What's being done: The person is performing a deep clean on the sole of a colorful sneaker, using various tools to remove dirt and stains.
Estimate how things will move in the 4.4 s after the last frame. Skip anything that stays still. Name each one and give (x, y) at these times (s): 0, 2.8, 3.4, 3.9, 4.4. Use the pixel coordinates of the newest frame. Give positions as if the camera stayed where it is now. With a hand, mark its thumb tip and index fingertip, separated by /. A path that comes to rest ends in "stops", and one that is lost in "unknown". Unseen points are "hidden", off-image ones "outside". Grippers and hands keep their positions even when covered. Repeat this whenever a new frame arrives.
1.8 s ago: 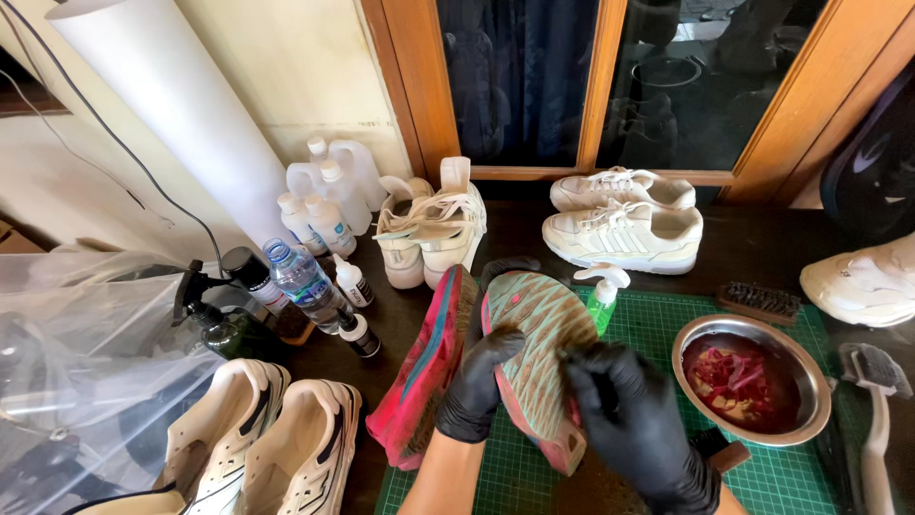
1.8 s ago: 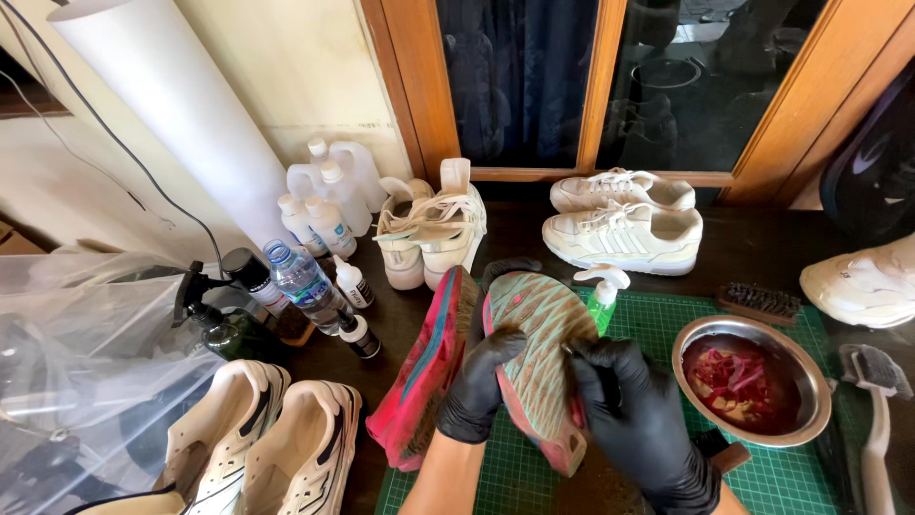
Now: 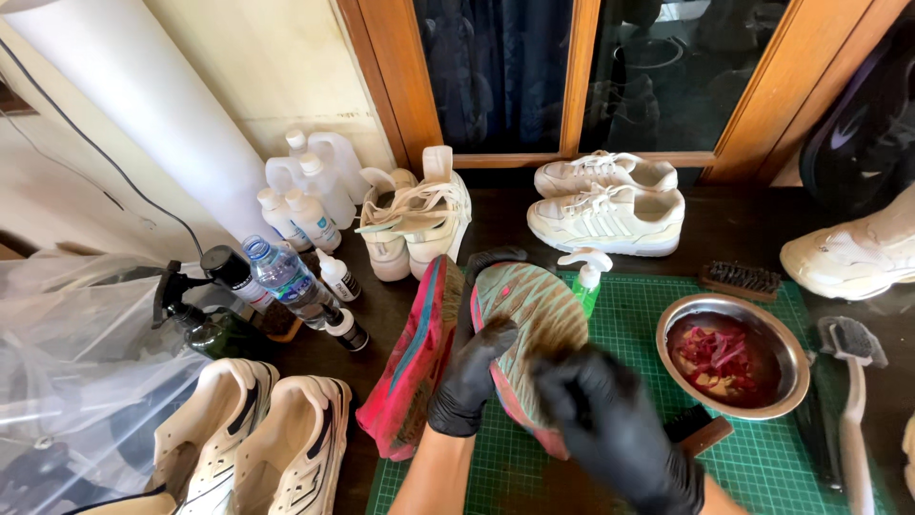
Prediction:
pink and teal sneaker: (528, 351) (540, 355) (545, 361) stops
small metal picking tool: (530, 360) (574, 309) (583, 335) (583, 317) (572, 333)
left hand: (516, 328)/(490, 266) (516, 333)/(507, 275) (528, 341)/(496, 277) (530, 341)/(506, 277) (534, 334)/(519, 275)
right hand: (547, 381)/(552, 370) (587, 329)/(593, 329) (597, 358)/(596, 330) (603, 366)/(591, 365) (583, 350)/(585, 336)

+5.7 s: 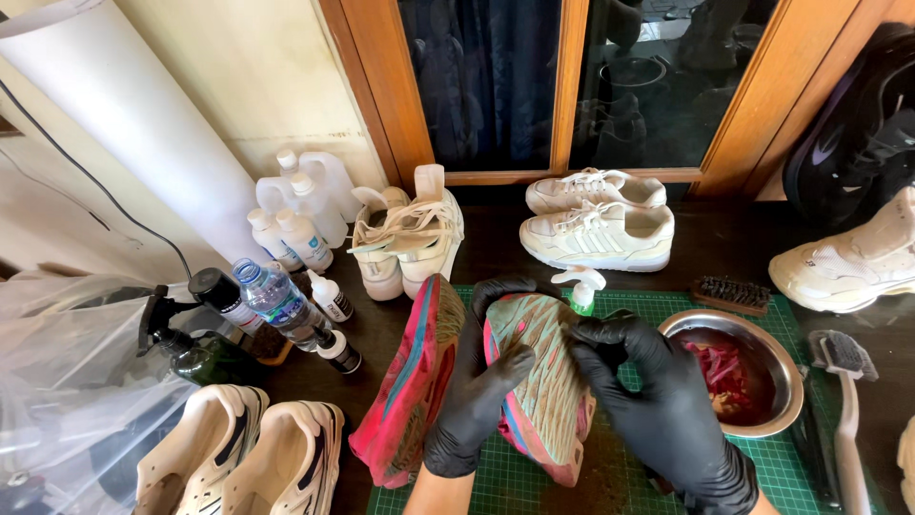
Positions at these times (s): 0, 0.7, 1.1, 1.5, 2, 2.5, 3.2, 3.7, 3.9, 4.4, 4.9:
pink and teal sneaker: (539, 382) (537, 383) (537, 384) (537, 383) (536, 383) (540, 384) (544, 385) (540, 384) (544, 387) (549, 391) (529, 410)
small metal picking tool: (568, 335) (560, 347) (568, 340) (575, 319) (564, 340) (595, 308) (551, 368) (544, 375) (553, 366) (591, 332) (576, 323)
left hand: (524, 360)/(488, 293) (509, 357)/(482, 301) (504, 346)/(495, 309) (514, 357)/(489, 296) (521, 354)/(492, 293) (520, 355)/(490, 299) (526, 350)/(503, 293) (527, 347)/(529, 297) (531, 351)/(528, 297) (539, 363)/(525, 299) (523, 368)/(539, 317)
right hand: (579, 356)/(577, 333) (580, 358)/(583, 349) (592, 351)/(590, 342) (584, 333)/(580, 325) (573, 357)/(571, 355) (605, 324)/(600, 316) (576, 371)/(575, 364) (567, 383)/(562, 372) (575, 374)/(574, 368) (600, 357)/(599, 343) (584, 352)/(580, 345)

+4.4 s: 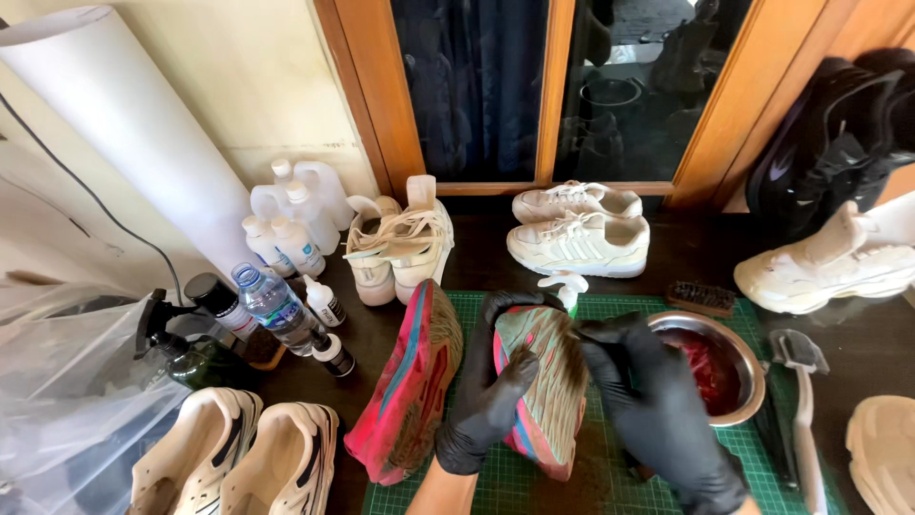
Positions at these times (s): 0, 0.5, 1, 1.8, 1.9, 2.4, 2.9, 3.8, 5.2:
pink and teal sneaker: (540, 385) (524, 399) (523, 397) (527, 387) (530, 388) (537, 380) (540, 389) (542, 392) (549, 397)
small metal picking tool: (576, 332) (563, 324) (550, 340) (604, 295) (612, 316) (553, 348) (548, 349) (550, 349) (577, 324)
left hand: (531, 360)/(517, 302) (518, 362)/(532, 316) (517, 358)/(528, 313) (519, 347)/(523, 300) (522, 344)/(528, 302) (521, 334)/(520, 289) (517, 339)/(538, 334) (517, 383)/(526, 356) (524, 349)/(512, 341)
right hand: (585, 354)/(583, 342) (570, 350)/(567, 344) (564, 344)/(561, 343) (615, 312)/(607, 301) (609, 324)/(599, 314) (558, 364)/(563, 347) (563, 363)/(558, 345) (561, 368)/(557, 356) (585, 340)/(582, 329)

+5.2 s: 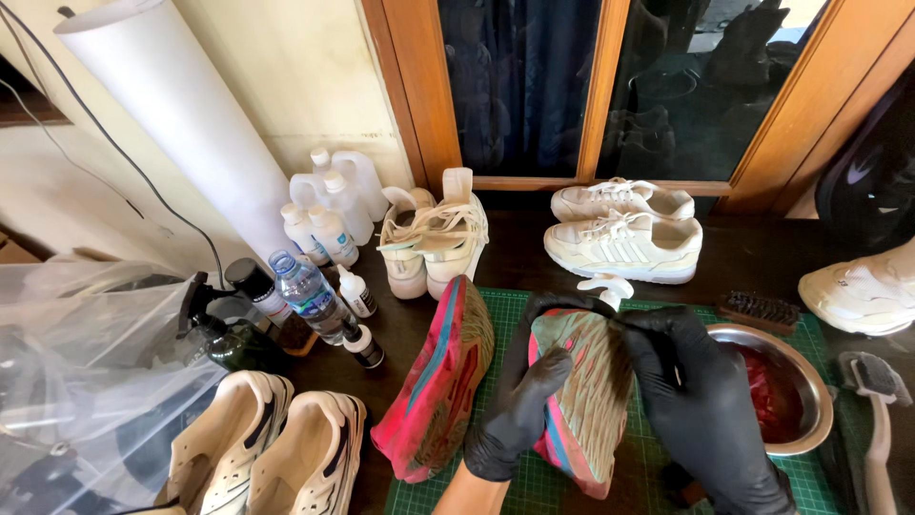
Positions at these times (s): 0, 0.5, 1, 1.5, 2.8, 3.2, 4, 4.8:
pink and teal sneaker: (579, 396) (578, 384) (569, 380) (573, 385) (579, 381) (575, 378) (570, 379) (544, 378)
small metal picking tool: (619, 323) (582, 359) (571, 363) (563, 391) (619, 381) (582, 376) (565, 404) (672, 341)
left hand: (555, 345)/(543, 335) (564, 333)/(579, 296) (555, 326)/(568, 295) (554, 327)/(566, 298) (566, 325)/(575, 285) (560, 340)/(536, 292) (557, 329)/(555, 283) (503, 324)/(512, 308)
right hand: (627, 341)/(625, 328) (589, 385)/(582, 369) (583, 390)/(580, 374) (582, 398)/(580, 382) (629, 401)/(626, 379) (591, 389)/(594, 377) (578, 406)/(586, 394) (689, 361)/(678, 347)

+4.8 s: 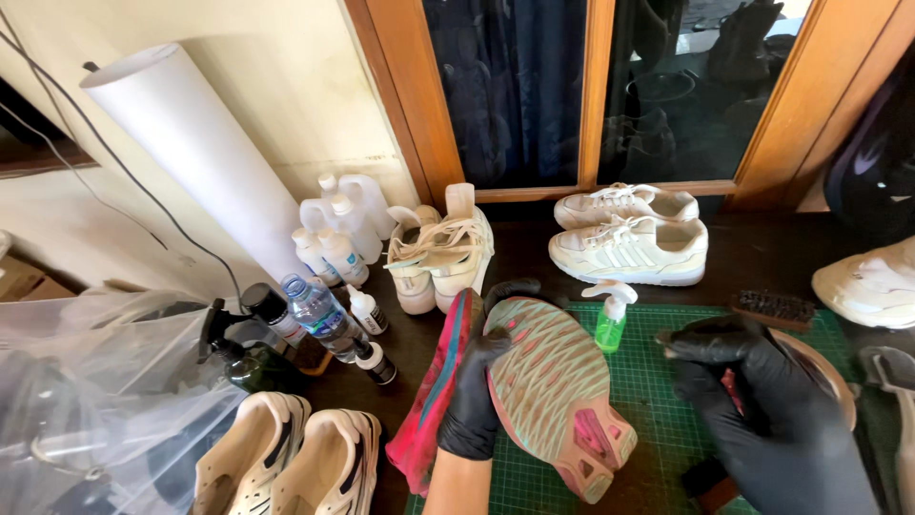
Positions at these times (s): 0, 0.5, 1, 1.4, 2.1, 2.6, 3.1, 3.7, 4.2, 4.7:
pink and teal sneaker: (555, 392) (565, 401) (592, 405) (595, 409) (594, 411) (596, 415) (592, 418) (596, 422) (603, 421) (610, 421)
small metal picking tool: (668, 351) (606, 367) (630, 341) (616, 346) (611, 366) (620, 347) (609, 369) (623, 356) (606, 386) (629, 363)
left hand: (511, 339)/(519, 322) (532, 348)/(526, 311) (600, 378)/(594, 307) (607, 403)/(572, 319) (611, 400)/(603, 327) (610, 405)/(606, 328) (603, 407)/(603, 331) (606, 411)/(605, 331) (608, 416)/(619, 336) (606, 407)/(621, 335)
right hand: (686, 370)/(673, 356) (619, 387)/(620, 364) (646, 363)/(648, 337) (627, 369)/(632, 351) (628, 379)/(628, 366) (627, 370)/(625, 359) (623, 375)/(624, 363) (634, 371)/(628, 359) (633, 392)/(624, 375) (641, 384)/(638, 369)

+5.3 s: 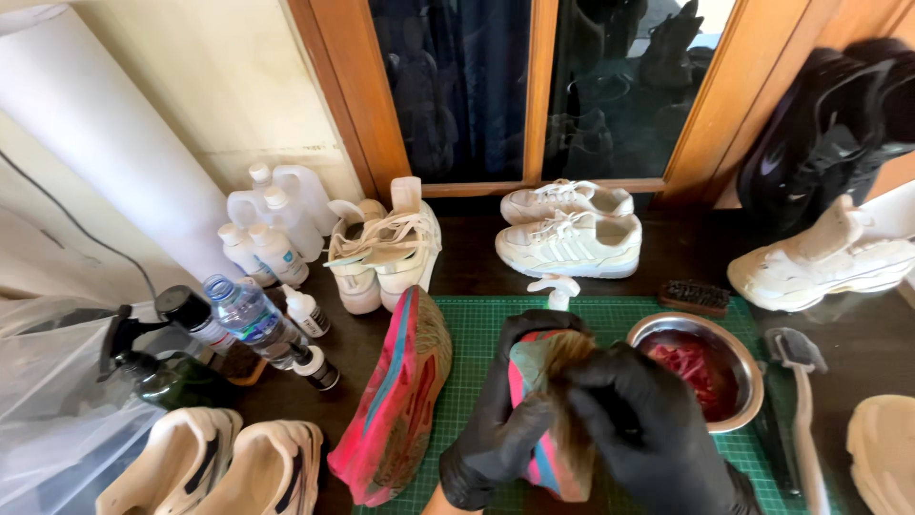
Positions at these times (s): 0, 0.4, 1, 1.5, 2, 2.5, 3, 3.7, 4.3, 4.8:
pink and teal sneaker: (553, 412) (549, 412) (547, 409) (549, 414) (553, 413) (558, 411) (562, 414) (562, 412) (549, 402) (539, 399)
small metal picking tool: (560, 378) (566, 368) (558, 377) (561, 361) (574, 340) (576, 334) (578, 331) (577, 344) (608, 327) (583, 346)
left hand: (549, 395)/(567, 325) (545, 392)/(563, 326) (529, 372)/(554, 318) (530, 371)/(554, 320) (536, 374)/(557, 323) (550, 380)/(565, 315) (577, 409)/(570, 326) (581, 410)/(575, 328) (549, 389)/(538, 311) (546, 378)/(544, 311)
right hand: (581, 380)/(580, 371) (580, 387)/(580, 376) (570, 398)/(565, 385) (569, 381)/(567, 369) (579, 364)/(579, 356) (592, 346)/(586, 332) (590, 352)/(585, 345) (591, 357)/(590, 354) (633, 339)/(611, 329) (586, 359)/(583, 348)

